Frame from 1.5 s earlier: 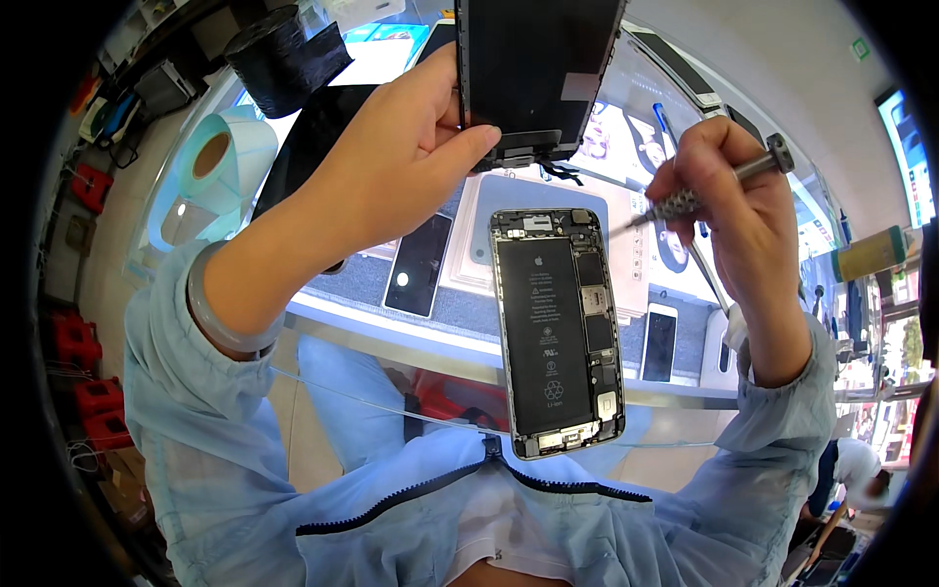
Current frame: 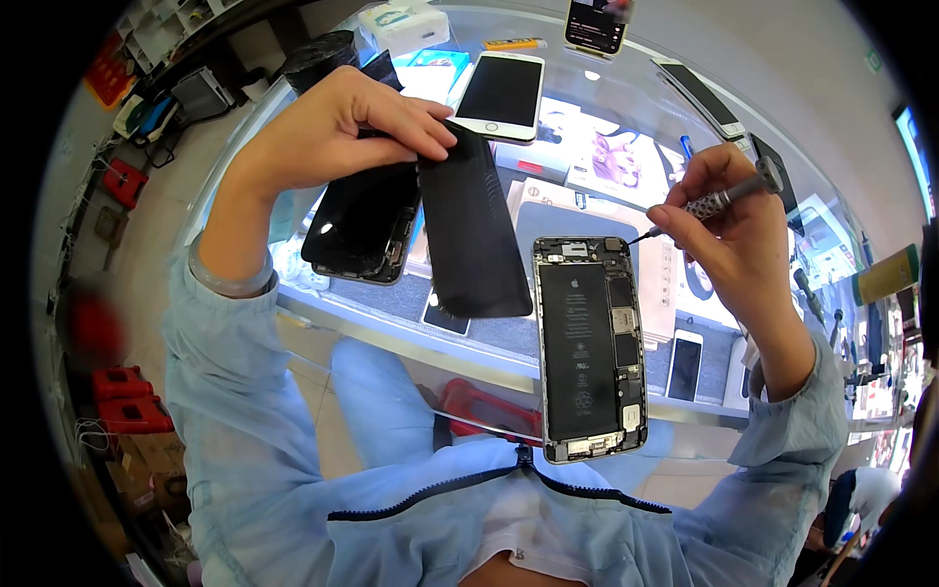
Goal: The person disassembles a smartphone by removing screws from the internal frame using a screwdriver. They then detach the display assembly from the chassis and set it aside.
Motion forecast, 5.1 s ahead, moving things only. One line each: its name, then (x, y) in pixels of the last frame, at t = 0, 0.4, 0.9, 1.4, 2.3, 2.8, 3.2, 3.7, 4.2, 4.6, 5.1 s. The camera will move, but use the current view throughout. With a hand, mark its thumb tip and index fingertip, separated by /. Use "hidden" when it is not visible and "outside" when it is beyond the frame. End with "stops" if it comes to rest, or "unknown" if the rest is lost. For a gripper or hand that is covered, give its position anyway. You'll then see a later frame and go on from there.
black phone display assembly: (472, 223) (434, 225) (425, 218) stops
silver precision screwdriver: (712, 204) (708, 204) (698, 191) (703, 186) (695, 186) (689, 181) (690, 191) (692, 186) (695, 187) (693, 187) (688, 183)
left hand: (392, 157)/(436, 155) (395, 154)/(410, 156) (511, 262)/(527, 224) (570, 397)/(582, 275) unknown
right hand: (653, 213)/(683, 192) (647, 213)/(674, 179) (640, 202)/(669, 136) (642, 202)/(678, 117) (642, 204)/(712, 89) (639, 208)/(707, 92) (661, 228)/(715, 94) (654, 226)/(717, 89) (682, 223)/(720, 94) (686, 222)/(711, 97) (663, 230)/(709, 88)

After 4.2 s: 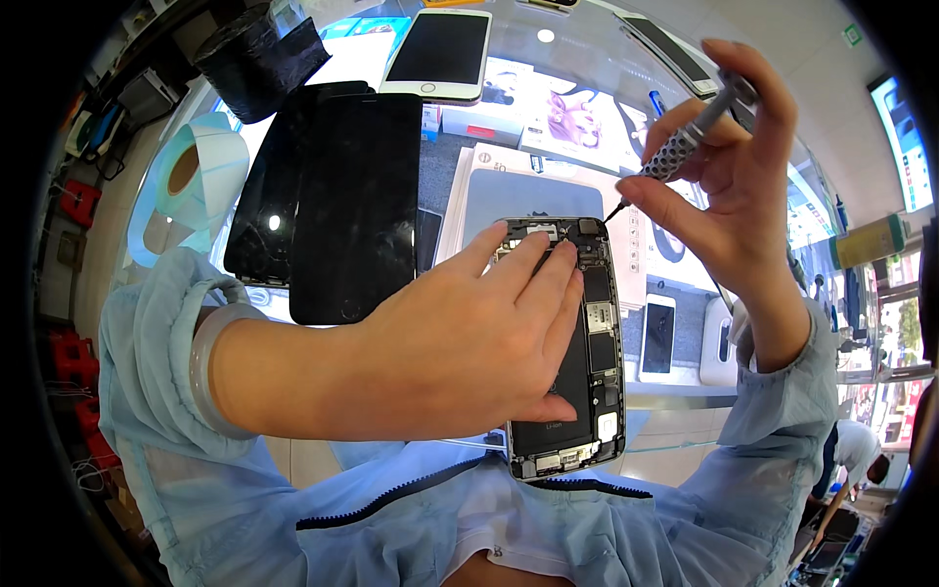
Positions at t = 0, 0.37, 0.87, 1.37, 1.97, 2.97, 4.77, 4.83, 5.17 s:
silver precision screwdriver: (676, 150) (675, 149) (670, 145) (668, 158) (672, 233) (674, 203) (646, 138) (646, 132) (647, 143)
left hand: (540, 409)/(561, 280) (541, 408)/(559, 279) (539, 407)/(559, 278) (540, 406)/(560, 278) (559, 404)/(557, 278) (561, 400)/(557, 273) (544, 402)/(556, 270) (543, 402)/(556, 270) (551, 400)/(556, 269)
right hand: (659, 190)/(708, 45) (664, 189)/(700, 47) (640, 199)/(697, 37) (628, 191)/(723, 38) (616, 231)/(676, 172) (621, 217)/(728, 116) (636, 191)/(669, 22) (635, 195)/(666, 32) (618, 173)/(680, 18)

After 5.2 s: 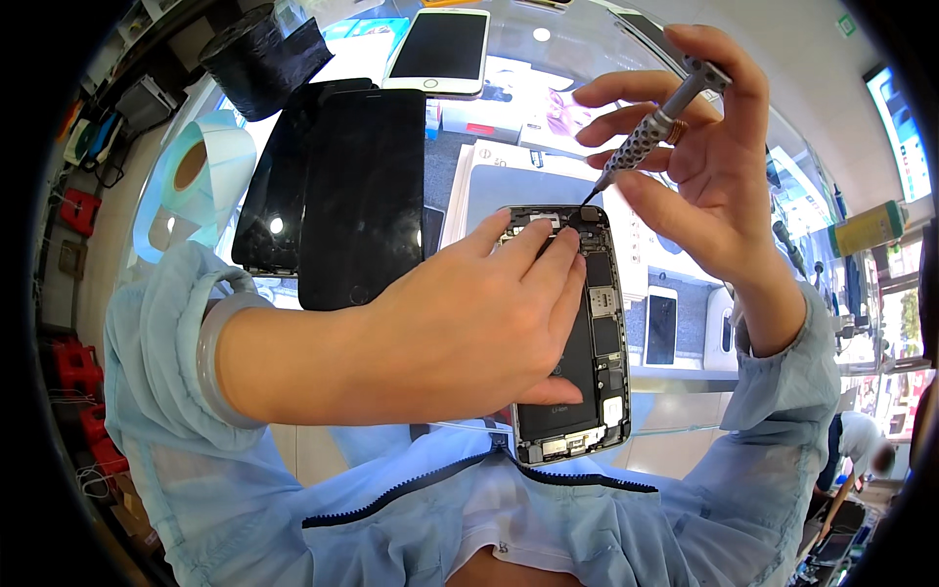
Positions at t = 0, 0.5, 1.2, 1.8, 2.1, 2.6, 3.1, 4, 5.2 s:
silver precision screwdriver: (646, 136) (648, 133) (694, 153) (647, 217) (635, 210) (612, 201) (611, 202) (608, 207) (624, 258)
right hand: (618, 167)/(675, 15) (617, 162)/(681, 16) (638, 184)/(649, 79) (606, 222)/(603, 205) (606, 225)/(614, 205) (601, 218)/(605, 199) (601, 220)/(607, 202) (598, 223)/(605, 201) (622, 234)/(608, 215)

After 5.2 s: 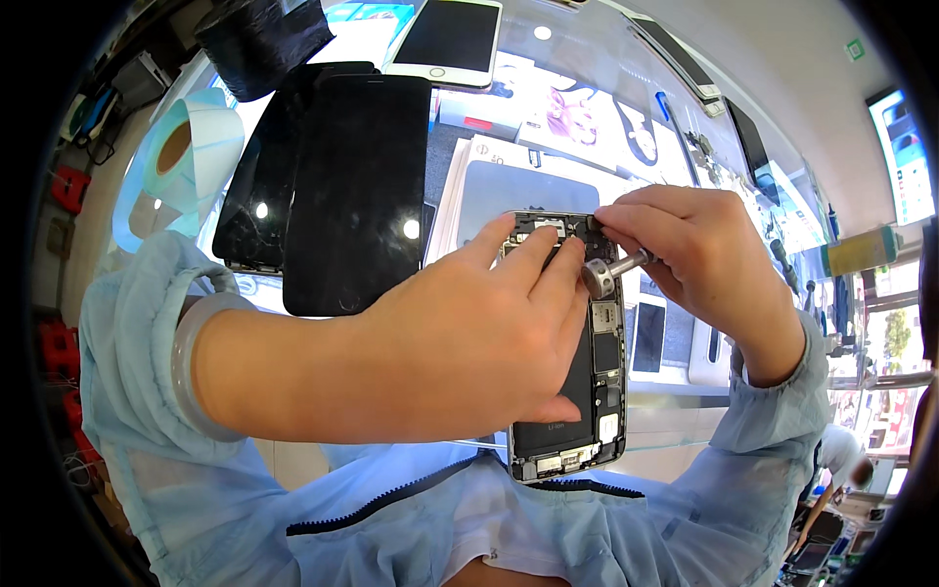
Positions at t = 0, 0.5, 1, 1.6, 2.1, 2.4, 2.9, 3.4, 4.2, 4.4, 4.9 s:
silver precision screwdriver: (629, 264) (628, 273) (626, 292) (636, 273) (645, 266) (657, 207) (721, 171) (638, 247) (658, 186) (669, 171) (674, 225)
small metal camera bracket: (596, 225) (598, 227) (595, 228) (602, 227) (606, 207) (618, 179) (607, 191) (607, 191) (612, 185) stops
left hand: (543, 409)/(559, 284) (545, 413)/(550, 297) (538, 418)/(536, 307) (537, 418)/(541, 305) (540, 415)/(556, 292) (534, 419)/(559, 292) (537, 434)/(555, 307) (539, 435)/(555, 306) (534, 428)/(557, 301) (529, 422)/(560, 297) (529, 419)/(559, 293)
right hand: (628, 240)/(616, 220) (631, 245)/(619, 222) (627, 253)/(616, 220) (618, 239)/(618, 227) (629, 232)/(630, 220) (636, 212)/(640, 189) (682, 174)/(681, 163) (636, 238)/(600, 224) (642, 189)/(623, 168) (641, 178)/(641, 163) (636, 235)/(640, 216)

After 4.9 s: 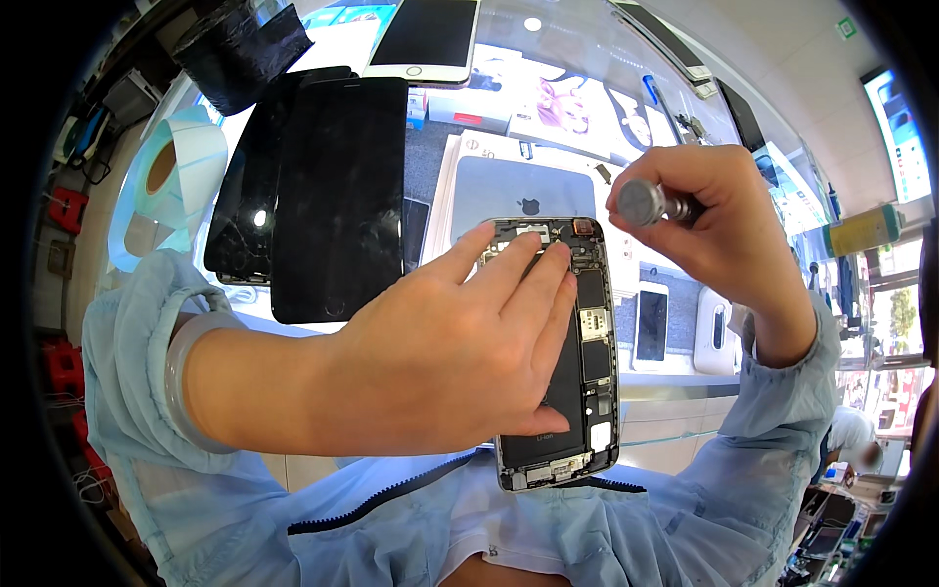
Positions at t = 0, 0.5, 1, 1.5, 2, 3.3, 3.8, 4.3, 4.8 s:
silver precision screwdriver: (668, 207) (632, 262) (620, 314) (647, 278) (627, 234) (631, 223) (633, 205) (668, 147) (806, 208)
small rear camera module: (582, 227) (585, 226) (584, 223) (587, 227) hidden hidden hidden (612, 141) (612, 140)
left hand: (527, 415)/(550, 283) (531, 416)/(544, 292) (534, 417)/(554, 286) (533, 421)/(552, 290) (529, 415)/(553, 284) (539, 410)/(551, 278) (538, 412)/(550, 278) (533, 421)/(547, 288) (544, 430)/(541, 291)
right hand: (628, 219)/(631, 199) (626, 246)/(615, 225) (620, 269)/(607, 235) (629, 249)/(622, 224) (616, 238)/(606, 218) (626, 223)/(624, 199) (619, 205)/(615, 173) (651, 144)/(648, 123) (773, 213)/(778, 201)

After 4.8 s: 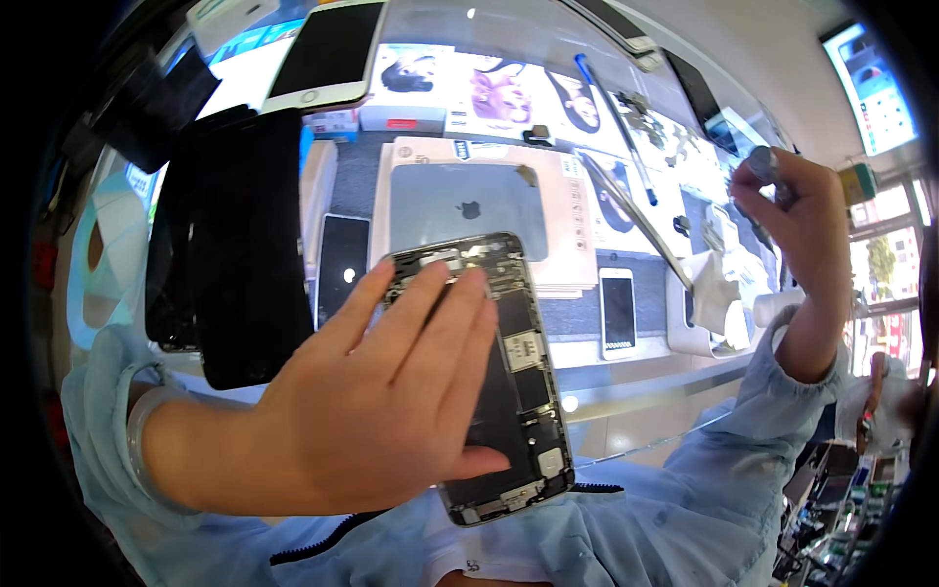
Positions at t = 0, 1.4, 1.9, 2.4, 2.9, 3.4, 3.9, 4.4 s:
silver precision screwdriver: (773, 183) (626, 264) (586, 288) (587, 289) (599, 285) (711, 219) (662, 268) (772, 264)
small rear camera module: hidden (535, 235) (508, 244) (514, 241) (515, 241) (515, 241) hidden hidden
left hand: (491, 459)/(466, 319) (480, 447)/(470, 318) (484, 427)/(468, 321) (490, 428)/(472, 319) (480, 430)/(471, 315) (478, 434)/(472, 316) (478, 442)/(473, 325) (492, 455)/(470, 316)
right hand: (734, 191)/(740, 177) (580, 247)/(555, 227) (562, 256)/(525, 236) (567, 256)/(527, 236) (550, 251)/(526, 229) (787, 182)/(644, 154) (700, 270)/(671, 251) (731, 228)/(732, 207)

